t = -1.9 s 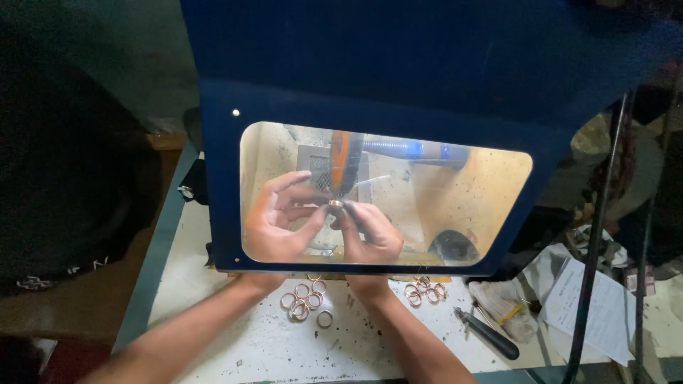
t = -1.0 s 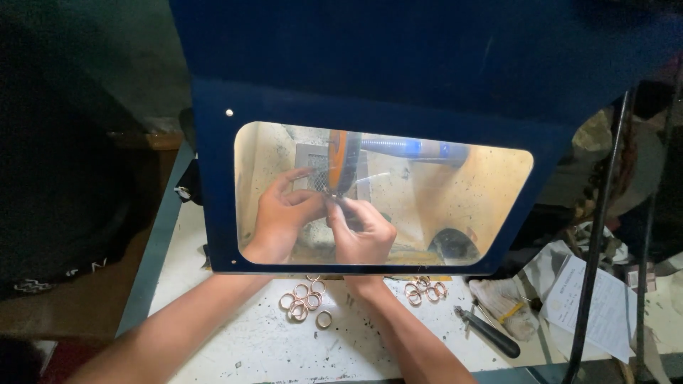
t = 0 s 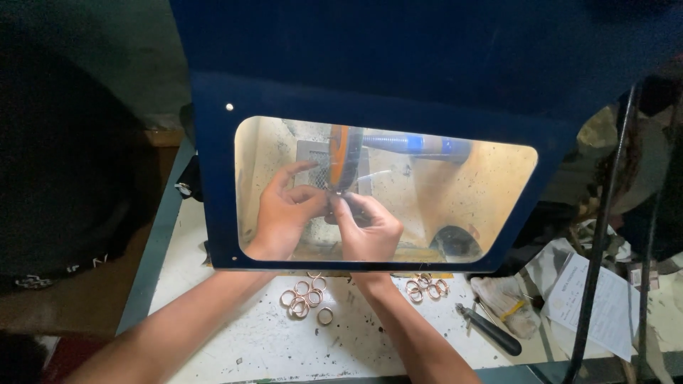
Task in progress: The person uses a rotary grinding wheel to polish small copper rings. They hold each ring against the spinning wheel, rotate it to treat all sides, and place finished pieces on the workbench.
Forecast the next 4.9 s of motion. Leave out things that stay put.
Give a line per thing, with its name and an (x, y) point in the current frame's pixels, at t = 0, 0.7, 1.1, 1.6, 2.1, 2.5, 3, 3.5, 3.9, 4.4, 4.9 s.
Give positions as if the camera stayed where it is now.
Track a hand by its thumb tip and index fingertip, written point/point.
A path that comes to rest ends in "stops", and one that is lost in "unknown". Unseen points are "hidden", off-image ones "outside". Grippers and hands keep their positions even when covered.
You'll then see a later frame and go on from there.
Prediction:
copper ring: (335, 194) (334, 194) (334, 195) (334, 195) (336, 200) (336, 203) (338, 208) (342, 212) (339, 214) stops
left hand: (331, 197)/(314, 161) (331, 198)/(311, 159) (328, 196)/(309, 160) (329, 195)/(306, 161) (330, 208)/(312, 169) (331, 210)/(316, 172) (332, 211)/(319, 179) (337, 217)/(324, 192) (336, 213)/(325, 195) (332, 215)/(329, 198) (335, 212)/(332, 202)
right hand: (331, 197)/(334, 191) (334, 196)/(337, 190) (332, 196)/(336, 190) (330, 199)/(333, 193) (342, 203)/(342, 197) (342, 204)/(341, 198) (342, 205)/(344, 200) (343, 211)/(347, 207) (342, 212)/(346, 204) (333, 214)/(332, 205) (335, 217)/(335, 206)

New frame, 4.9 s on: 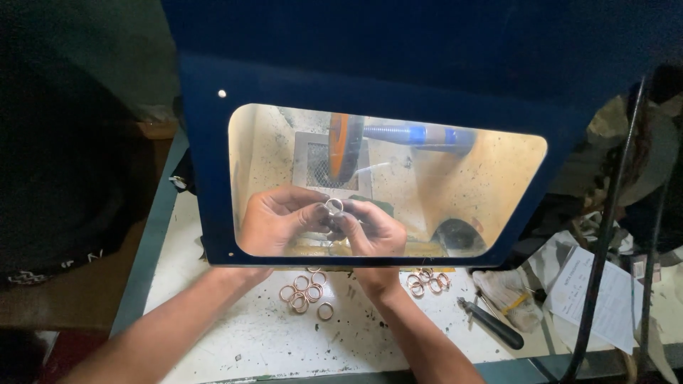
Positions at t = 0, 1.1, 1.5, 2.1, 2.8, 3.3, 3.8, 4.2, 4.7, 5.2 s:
left hand: (334, 205)/(332, 195) (331, 209)/(331, 194) (331, 215)/(331, 195) (329, 222)/(331, 194) (325, 218)/(329, 195) (326, 215)/(336, 197) (326, 217)/(337, 197) (326, 214)/(337, 197) (326, 206)/(337, 198) (324, 202)/(336, 202)
right hand: (335, 210)/(334, 198) (337, 212)/(338, 204) (329, 214)/(337, 209) (326, 214)/(335, 210) (326, 217)/(345, 194) (332, 218)/(337, 204) (329, 223)/(365, 178) (330, 220)/(364, 176) (324, 217)/(341, 201) (331, 215)/(342, 205)

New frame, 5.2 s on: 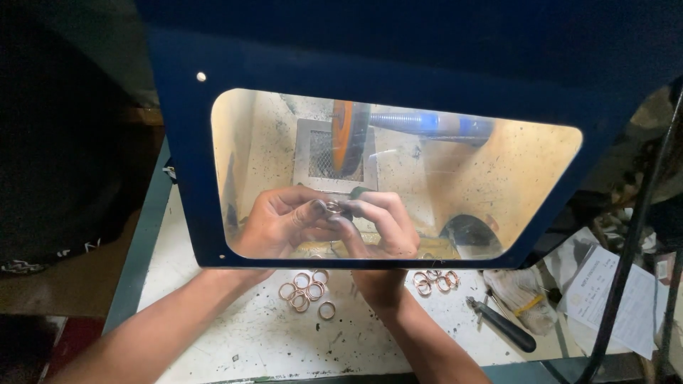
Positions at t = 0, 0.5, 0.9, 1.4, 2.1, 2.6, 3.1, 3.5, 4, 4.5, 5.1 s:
left hand: (326, 198)/(339, 197) (323, 193)/(337, 202) (323, 190)/(336, 204) (324, 189)/(338, 199) (332, 213)/(338, 186) (328, 212)/(335, 181) (328, 216)/(336, 190) (327, 211)/(340, 192) (331, 211)/(337, 196) (328, 208)/(333, 202) (331, 209)/(341, 197)
right hand: (333, 211)/(345, 201) (343, 203)/(342, 196) (343, 203)/(341, 196) (339, 201)/(340, 196) (332, 204)/(336, 201) (344, 212)/(351, 222) (342, 218)/(345, 228) (344, 221)/(349, 232) (348, 224)/(356, 232) (360, 230)/(347, 179) (335, 216)/(341, 207)

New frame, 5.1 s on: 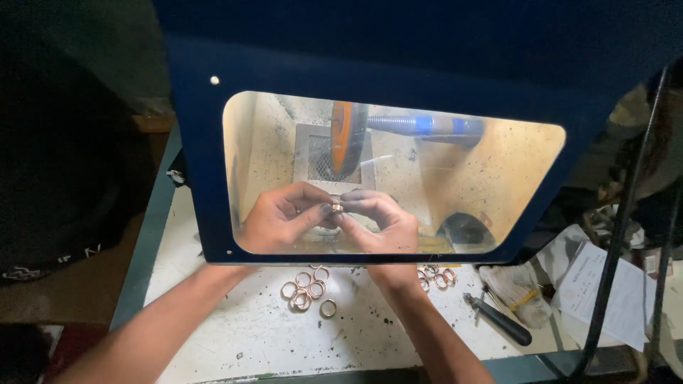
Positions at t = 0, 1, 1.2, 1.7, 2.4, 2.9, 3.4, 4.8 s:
copper ring: (336, 208) outside outside outside (413, 370) (459, 328) hidden hidden
left hand: (331, 208)/(340, 197) (325, 204)/(331, 207) (324, 203)/(331, 207) (323, 201)/(330, 210) (321, 201)/(331, 210) (316, 193)/(327, 207) (312, 187)/(325, 202) (312, 188)/(323, 205)
right hand: (336, 215)/(341, 206) outside outside outside (407, 380)/(408, 365) (447, 334)/(458, 330) (453, 262)/(466, 266) (426, 295)/(448, 265)

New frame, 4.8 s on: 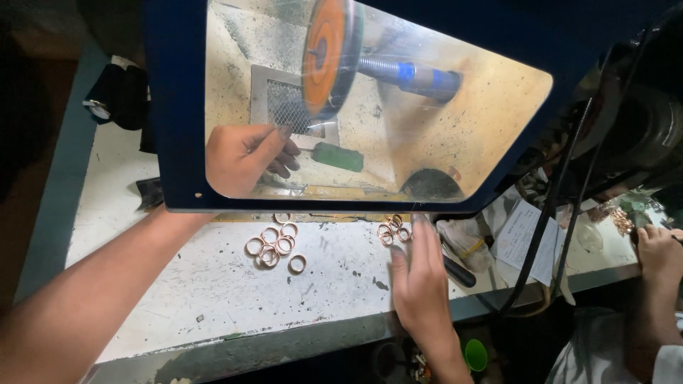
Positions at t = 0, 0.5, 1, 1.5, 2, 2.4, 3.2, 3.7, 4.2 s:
copper ring: hidden hidden hidden (279, 219) (298, 157) (311, 131) (309, 123) (323, 132) (319, 129)
white cloth bundle with yellow band: (466, 237) (466, 237) (483, 238) (486, 245) stops
left hand: (288, 131)/(297, 152) (285, 130)/(295, 153) (287, 131)/(296, 153) (285, 130)/(298, 153) (296, 137)/(303, 141) (314, 134)/(305, 119) (309, 125)/(301, 112) (324, 141)/(308, 126) (318, 134)/(298, 118)
right hand: (396, 247)/(415, 219) (389, 239)/(402, 214) (443, 260)/(445, 241) (302, 219)/(292, 222) (302, 166)/(298, 158) (307, 137)/(311, 123) (308, 124)/(312, 117) (328, 132)/(330, 125) (321, 128)/(321, 121)

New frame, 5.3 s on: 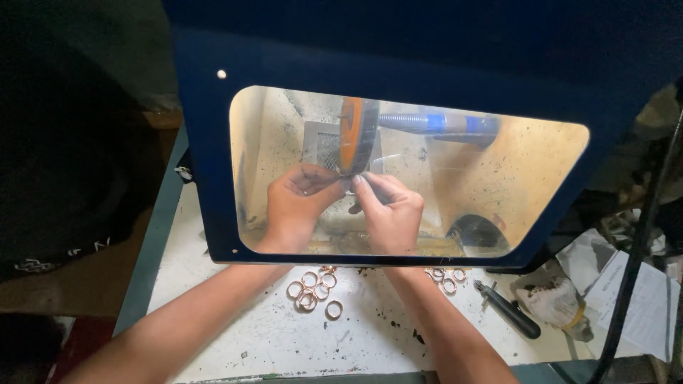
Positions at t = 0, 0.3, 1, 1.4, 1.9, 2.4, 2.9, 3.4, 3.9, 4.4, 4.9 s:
copper ring: (350, 182) (348, 181) (355, 197) (354, 192) (348, 182) (347, 181) (346, 182) (335, 176) (340, 190) (348, 200) (343, 188)
left hand: (351, 186)/(335, 176) (347, 186)/(332, 176) (349, 204)/(343, 201) (352, 200)/(342, 191) (344, 179)/(330, 171) (345, 181)/(332, 173) (345, 181)/(334, 173) (337, 180)/(324, 173) (337, 200)/(324, 182) (346, 212)/(345, 190) (345, 194)/(341, 177)
right hand: (355, 180)/(357, 170) (354, 180)/(354, 168) (357, 197)/(355, 186) (352, 197)/(350, 188) (347, 183)/(339, 182) (349, 182)/(342, 181) (346, 177)/(341, 176) (334, 182)/(327, 180) (340, 197)/(337, 187) (340, 197)/(343, 199) (343, 195)/(345, 185)

